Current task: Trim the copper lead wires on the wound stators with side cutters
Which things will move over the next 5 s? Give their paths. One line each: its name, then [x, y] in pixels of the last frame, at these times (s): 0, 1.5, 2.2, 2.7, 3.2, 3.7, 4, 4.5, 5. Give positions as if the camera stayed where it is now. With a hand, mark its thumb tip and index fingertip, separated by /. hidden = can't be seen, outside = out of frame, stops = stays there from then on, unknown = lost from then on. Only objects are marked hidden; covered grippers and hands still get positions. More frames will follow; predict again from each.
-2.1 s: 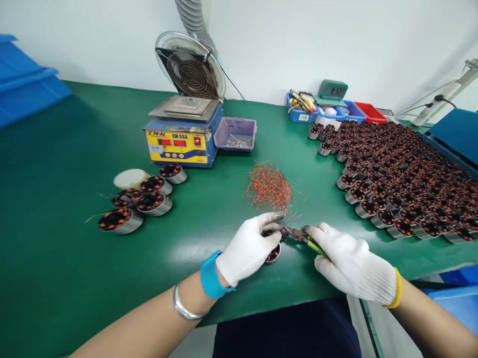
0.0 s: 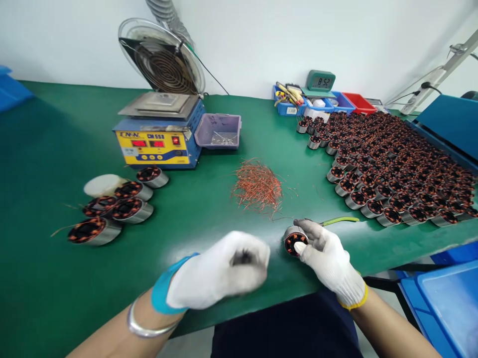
green-handled side cutters: [323, 224] [323, 224] [323, 224] [323, 224] [326, 232] [316, 231] [309, 233] [306, 228] [300, 227]
copper-wound stator: [295, 241] [281, 255] stops
left hand: [267, 280]/[249, 281] [287, 263]/[287, 252] [281, 233]/[277, 242] [276, 251]/[275, 213] [276, 242]/[279, 212] [277, 243]/[279, 212] [277, 244]/[281, 212] [275, 245]/[281, 210] [273, 245]/[281, 210]
right hand: [290, 246]/[290, 225] [274, 273]/[287, 248] [269, 268]/[284, 252] [299, 280]/[308, 228] [353, 247]/[341, 229] [334, 237]/[319, 213] [326, 237]/[313, 214] [320, 234]/[312, 215] [319, 233]/[307, 208]

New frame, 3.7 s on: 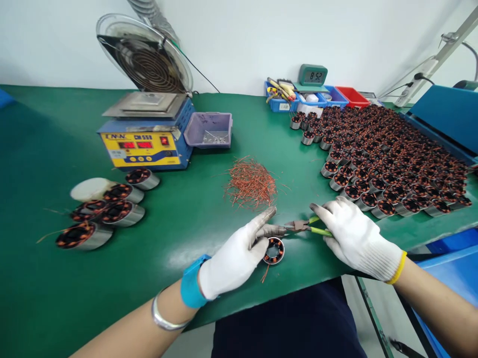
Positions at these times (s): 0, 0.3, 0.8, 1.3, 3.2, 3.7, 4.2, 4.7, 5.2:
green-handled side cutters: [308, 226] [302, 227] [300, 223] [294, 223] [316, 216] stops
copper-wound stator: [273, 251] [274, 250] [274, 251] [273, 251] [474, 222] hidden hidden hidden hidden
copper-wound stator: [84, 236] [84, 236] [84, 236] [84, 236] hidden hidden [101, 256] [265, 247] [265, 242]
right hand: [329, 232]/[314, 208] [322, 232]/[307, 209] [315, 229]/[307, 211] [314, 228]/[301, 203] [471, 217]/[474, 221] unknown

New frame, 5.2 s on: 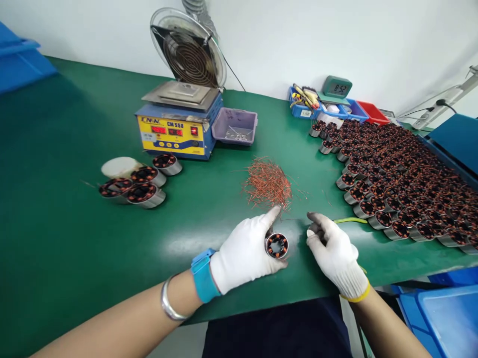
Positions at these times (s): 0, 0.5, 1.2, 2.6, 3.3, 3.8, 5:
copper-wound stator: [277, 246] [275, 247] [274, 250] [278, 261] [279, 269] [280, 268] [292, 290]
left hand: [280, 259]/[280, 207] [276, 255]/[280, 206] [283, 257]/[283, 230] [280, 259]/[286, 258] [280, 259]/[286, 262] [285, 258]/[286, 264] [277, 324]/[292, 303]
right hand: [309, 234]/[308, 217] [287, 241]/[282, 217] [297, 255]/[288, 241] [328, 250]/[320, 242] [302, 260]/[310, 276] [290, 269]/[295, 271] [307, 287]/[308, 296]

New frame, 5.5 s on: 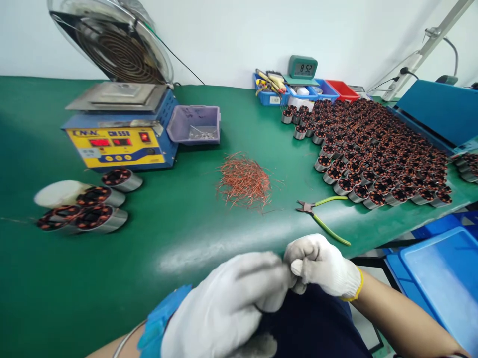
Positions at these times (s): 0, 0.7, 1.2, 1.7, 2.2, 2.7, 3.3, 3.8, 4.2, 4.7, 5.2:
green-handled side cutters: [314, 209] [314, 209] [314, 209] [314, 209] [317, 209] [309, 210] [281, 224] [290, 223] [303, 218] [302, 210] [302, 210]
copper-wound stator: [278, 281] [262, 274] [262, 267] [247, 247] [248, 253] [247, 253] [247, 253] [250, 245] [243, 245] [246, 249] [247, 246]
left hand: [260, 324]/[270, 322] [260, 300]/[271, 283] [266, 267]/[273, 250] [263, 248]/[255, 224] [259, 233]/[255, 209] [259, 232]/[255, 209] [259, 232]/[253, 206] [254, 237]/[246, 201] [252, 240]/[234, 199] [241, 252]/[246, 245] [247, 250]/[244, 245]
right hand: [287, 270]/[293, 280] [276, 277]/[289, 285] [289, 255]/[278, 250] [325, 241]/[324, 218] [346, 234]/[327, 201] [322, 221]/[309, 197] [302, 232]/[284, 211] [303, 230]/[293, 213] [312, 228]/[312, 207] [289, 249]/[288, 215] [276, 248]/[253, 229]

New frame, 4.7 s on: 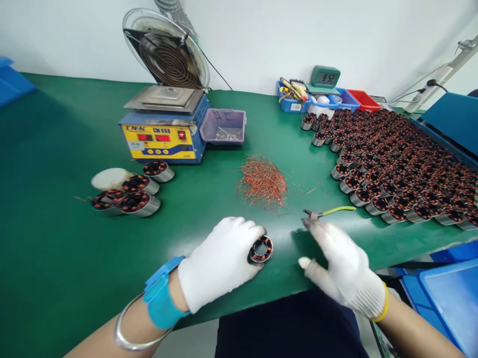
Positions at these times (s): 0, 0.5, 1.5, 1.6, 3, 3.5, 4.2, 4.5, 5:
copper-wound stator: [260, 250] [263, 246] [273, 266] [273, 261] [269, 264] [269, 262] [271, 259] [270, 252] [271, 251]
left hand: [256, 252]/[260, 245] [263, 250]/[260, 245] [272, 265]/[267, 265] [272, 265]/[268, 260] [259, 227]/[255, 232] [259, 229]/[252, 234] unknown
right hand: [303, 255]/[304, 221] [293, 252]/[273, 230] [295, 250]/[282, 249] [304, 237]/[292, 236] [268, 284]/[262, 255] [266, 285]/[260, 259] [271, 275]/[264, 245] [271, 269]/[272, 246] [263, 266]/[274, 242]

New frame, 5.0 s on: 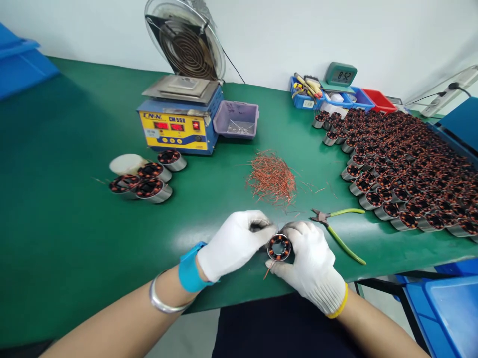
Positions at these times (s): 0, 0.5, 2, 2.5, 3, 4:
green-handled side cutters: [329, 220] [329, 220] [312, 224] [312, 224] [300, 220] [346, 206]
left hand: [276, 225]/[271, 234] [283, 241]/[274, 203] [287, 232]/[281, 206] [286, 233]/[282, 206] [284, 234]/[284, 204] [260, 206]/[247, 178]
right hand: [270, 262]/[281, 239] [324, 260]/[327, 221] [326, 230]/[315, 208] [321, 225]/[318, 214] [312, 218]/[306, 206] [301, 255]/[300, 228]

